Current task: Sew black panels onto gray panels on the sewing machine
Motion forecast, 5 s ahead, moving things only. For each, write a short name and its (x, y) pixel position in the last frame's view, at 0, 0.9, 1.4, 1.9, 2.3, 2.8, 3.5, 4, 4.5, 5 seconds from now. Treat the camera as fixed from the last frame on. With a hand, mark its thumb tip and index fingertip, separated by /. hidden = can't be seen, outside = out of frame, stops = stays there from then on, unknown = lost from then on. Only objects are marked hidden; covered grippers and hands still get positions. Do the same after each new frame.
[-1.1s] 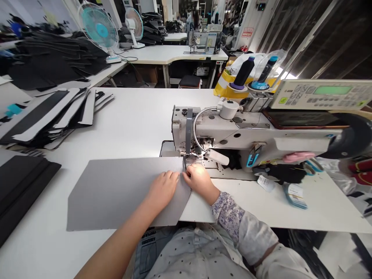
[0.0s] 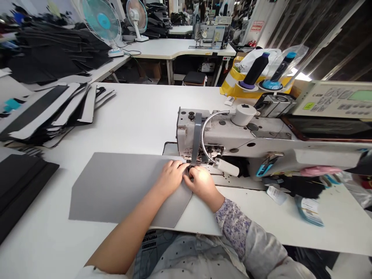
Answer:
large gray fabric panel: (128, 188) (137, 203) (133, 204) (129, 202) (128, 198) (137, 206) (144, 202) (132, 198) (133, 189) (135, 172)
black rectangular fabric panel: hidden outside (123, 189) (132, 181) (132, 177) (138, 184) (150, 180) (134, 178) (136, 170) (136, 156)
left hand: (183, 172)/(189, 166) outside (134, 198)/(151, 187) (158, 190)/(173, 178) (176, 183)/(185, 171) (140, 173)/(139, 164) (96, 179)/(92, 174) (182, 180)/(183, 167) (182, 172)/(193, 166) (177, 163)/(182, 162)
right hand: (186, 175)/(191, 180) (185, 191)/(191, 191) unknown

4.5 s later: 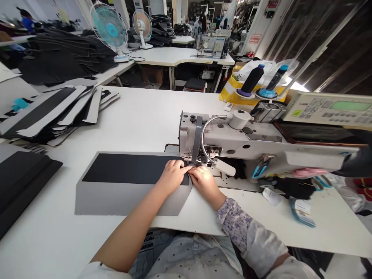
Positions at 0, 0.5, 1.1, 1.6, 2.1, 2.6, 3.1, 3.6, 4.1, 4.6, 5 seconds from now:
large gray fabric panel: (134, 188) (136, 171) (136, 167) (135, 169) (130, 210) (129, 207) (135, 188) (136, 177) (135, 193) (151, 217) (156, 202)
black rectangular fabric panel: (138, 169) (138, 156) (138, 152) (139, 155) (124, 195) (125, 192) (133, 171) (136, 161) (130, 181) (134, 203) (141, 189)
left hand: (181, 173)/(192, 167) (177, 163)/(182, 163) (177, 170)/(182, 165) (173, 171)/(173, 169) (181, 172)/(187, 167) (183, 180)/(191, 173) (175, 169)/(187, 169) (176, 160)/(180, 165) (176, 168)/(181, 163) (177, 173)/(182, 168) (178, 164)/(180, 163)
right hand: (191, 173)/(188, 173) (190, 172)/(187, 171) (191, 170)/(187, 166) (187, 168)/(189, 170) (189, 172)/(187, 172) (189, 182)/(185, 179) (213, 173)/(212, 173) (223, 171)/(219, 165) (222, 173)/(218, 169) (222, 172)/(222, 172) (217, 173)/(214, 171)

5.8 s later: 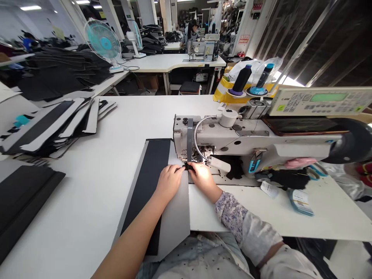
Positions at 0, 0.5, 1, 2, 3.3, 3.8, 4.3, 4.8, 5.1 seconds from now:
large gray fabric panel: (158, 198) (158, 196) (161, 181) (166, 183) (160, 170) (163, 168) (162, 167) (162, 165) (163, 157)
black rectangular fabric panel: (146, 188) (147, 187) (150, 174) (154, 179) (151, 165) (154, 165) (153, 166) (153, 163) (155, 156)
small black fabric tab: hidden hidden hidden hidden hidden (192, 174) (188, 166) (189, 166) hidden
left hand: (180, 174)/(185, 168) (182, 172)/(186, 167) (178, 162)/(181, 163) (193, 176)/(194, 176) (177, 160)/(179, 161) (189, 179)/(189, 180) (181, 169)/(184, 166) (182, 169)/(185, 166) (180, 167)/(181, 167)
right hand: (191, 170)/(187, 164) (193, 166)/(192, 165) (195, 167)/(191, 163) (220, 180)/(220, 183) (226, 178)/(218, 173) (193, 176)/(193, 172) (193, 167)/(188, 166) unknown

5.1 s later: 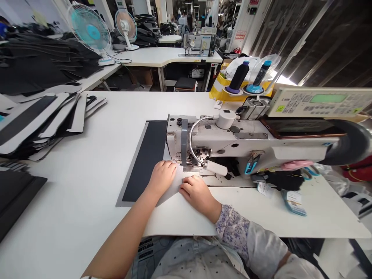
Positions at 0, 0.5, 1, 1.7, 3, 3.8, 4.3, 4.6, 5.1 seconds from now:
large gray fabric panel: (157, 160) (159, 151) (158, 149) (138, 180) (143, 175) (143, 163) (143, 154) (140, 155) (123, 188)
black rectangular fabric panel: (148, 158) (150, 149) (151, 147) (131, 187) (135, 179) (136, 165) (137, 156) (134, 157) (120, 197)
small black fabric tab: hidden hidden hidden (148, 147) (151, 144) (152, 134) (151, 128) (149, 129) (121, 157)
small black fabric tab: hidden hidden hidden (163, 153) (167, 151) (166, 141) (165, 135) (164, 135) (143, 152)
small white label: hidden hidden hidden (153, 157) (156, 153) (156, 143) (155, 137) (154, 137) (134, 161)
left hand: (175, 170)/(176, 170) (172, 172)/(175, 168) (173, 168)/(175, 164) (175, 179)/(185, 174) (177, 193)/(185, 186) (174, 176)/(179, 173) (174, 166)/(175, 167) (173, 165)/(175, 164) (174, 173)/(178, 167)
right hand: (180, 190)/(181, 191) (182, 178)/(180, 174) (182, 176)/(181, 169) (182, 187)/(188, 193) (184, 192)/(187, 194) (187, 179)/(183, 176) (186, 174)/(182, 168) (186, 173)/(183, 168) (185, 172)/(185, 173)

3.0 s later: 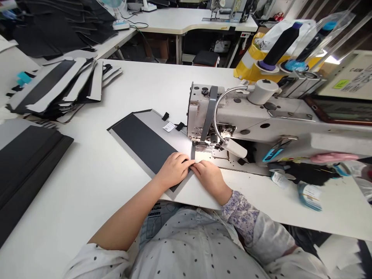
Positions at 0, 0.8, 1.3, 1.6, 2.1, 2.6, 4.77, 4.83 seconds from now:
large gray fabric panel: (156, 146) (156, 135) (156, 127) (153, 127) (137, 155) (136, 154) (167, 194) (166, 204)
black rectangular fabric panel: (148, 148) (150, 136) (150, 127) (148, 128) (134, 162) (134, 160) (180, 193) (179, 204)
long light gray fabric strip: hidden hidden hidden hidden hidden hidden outside (299, 162)
small black fabric tab: (166, 116) (167, 106) (166, 100) (164, 101) (136, 125) (135, 124) (138, 209) (136, 213)
small black fabric tab: (180, 126) (181, 115) (180, 109) (179, 109) (156, 124) (156, 122) (155, 175) (154, 178)
small white label: (169, 126) (170, 116) (170, 110) (168, 110) (147, 132) (147, 130) (156, 189) (155, 193)
left hand: (187, 166)/(195, 162) (185, 151)/(190, 149) (185, 142)/(187, 143) (185, 141)/(187, 140) (185, 149)/(189, 144) (187, 151)/(195, 148) (208, 199)/(202, 182) (204, 204)/(202, 180)
right hand: (193, 167)/(195, 169) (197, 156)/(193, 153) (197, 152)/(194, 146) (197, 151)/(195, 146) (196, 149)/(196, 151) (192, 160)/(192, 153) (340, 276)/outside (272, 271)/outside

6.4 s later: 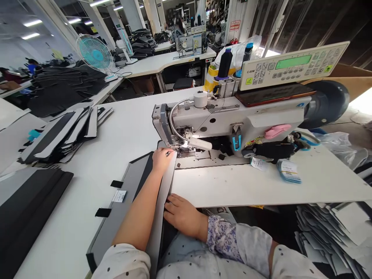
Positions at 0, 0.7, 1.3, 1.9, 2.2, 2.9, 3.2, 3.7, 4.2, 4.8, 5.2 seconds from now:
large gray fabric panel: (128, 205) (132, 207) (138, 202) (142, 189) (145, 177) (149, 159) (150, 150) (150, 142) (153, 133) (151, 134) (132, 161)
black rectangular fabric panel: (141, 200) (145, 198) (150, 198) (153, 184) (155, 171) (157, 159) (158, 154) (158, 148) (159, 140) (158, 130) (140, 155)
long light gray fabric strip: (160, 205) (165, 208) (168, 210) (169, 200) (171, 191) (174, 155) (173, 154) (173, 152) (175, 150) (168, 127) (149, 144)
small black fabric tab: (103, 212) (107, 215) (113, 211) (121, 194) (124, 183) (133, 157) (135, 148) (138, 140) (140, 133) (136, 136) (113, 175)
small black fabric tab: (117, 184) (120, 186) (123, 183) (128, 170) (131, 162) (138, 142) (141, 134) (142, 127) (143, 122) (136, 125) (102, 163)
small white label: (119, 196) (123, 198) (127, 194) (133, 179) (136, 170) (142, 148) (145, 139) (146, 133) (146, 125) (141, 129) (113, 163)
left hand: (172, 152)/(173, 152) (173, 154)/(174, 151) (171, 162)/(178, 157) (174, 166)/(178, 157) (174, 168)/(178, 159) (173, 164)/(178, 158) (171, 176)/(176, 170) (173, 166)/(177, 162) (167, 158)/(172, 154) (168, 157)/(173, 152) (168, 214)/(160, 197)
right hand: (167, 218)/(167, 217) (172, 218)/(174, 218) (178, 205)/(178, 207) (180, 190)/(178, 191) (181, 187)/(178, 187) (180, 199)/(175, 196) (179, 185)/(175, 185) (180, 170)/(177, 169) (184, 167)/(177, 166) (182, 168)/(177, 169) (180, 174)/(177, 174)

